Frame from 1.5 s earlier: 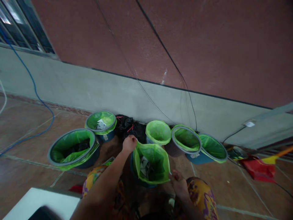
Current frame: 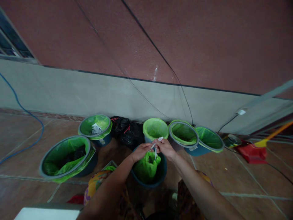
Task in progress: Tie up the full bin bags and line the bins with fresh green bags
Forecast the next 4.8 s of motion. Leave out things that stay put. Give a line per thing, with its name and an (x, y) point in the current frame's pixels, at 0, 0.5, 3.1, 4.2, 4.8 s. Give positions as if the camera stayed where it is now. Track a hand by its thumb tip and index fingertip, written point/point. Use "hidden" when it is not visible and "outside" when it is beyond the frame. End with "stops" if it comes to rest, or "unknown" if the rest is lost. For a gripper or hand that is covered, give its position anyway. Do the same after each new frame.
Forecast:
left hand: (153, 147)/(155, 150) (153, 150)/(153, 154) (151, 150)/(151, 153) (157, 158)/(156, 161) (156, 158)/(156, 157)
right hand: (153, 140)/(154, 144) (152, 148)/(151, 145) (163, 160)/(161, 161) unknown

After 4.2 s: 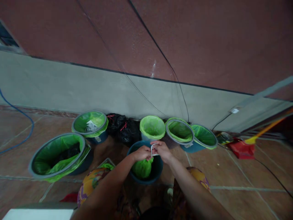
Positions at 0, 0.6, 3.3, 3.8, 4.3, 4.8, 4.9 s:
filled green drawstring bag: (143, 166) (144, 166) (146, 165) (145, 165) (148, 163) (132, 135) (123, 137)
left hand: (154, 156)/(152, 159) (153, 156)/(152, 155) (146, 155)/(148, 154) (145, 168)/(146, 167) (152, 147)/(154, 147) (121, 138)/(114, 121) (110, 138)/(105, 127)

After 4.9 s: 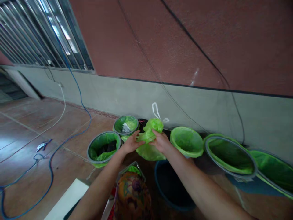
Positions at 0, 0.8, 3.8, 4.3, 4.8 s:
filled green drawstring bag: (151, 142) (134, 149) stops
fresh green bin bag: hidden hidden (139, 156) (138, 146) (141, 151)
bundle of spare green bags: (134, 169) (134, 169) (131, 170) (128, 161) (131, 163)
left hand: (144, 143)/(140, 131) (130, 164)/(128, 162) (133, 176)/(125, 169) unknown
right hand: (151, 129)/(151, 129) (159, 160)/(159, 158) (138, 162)/(139, 164) (139, 148)/(140, 151) (141, 152)/(142, 153)

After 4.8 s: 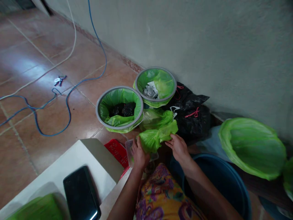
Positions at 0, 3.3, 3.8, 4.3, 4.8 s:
fresh green bin bag: (166, 130) hidden outside outside outside
bundle of spare green bags: (149, 141) (159, 162) stops

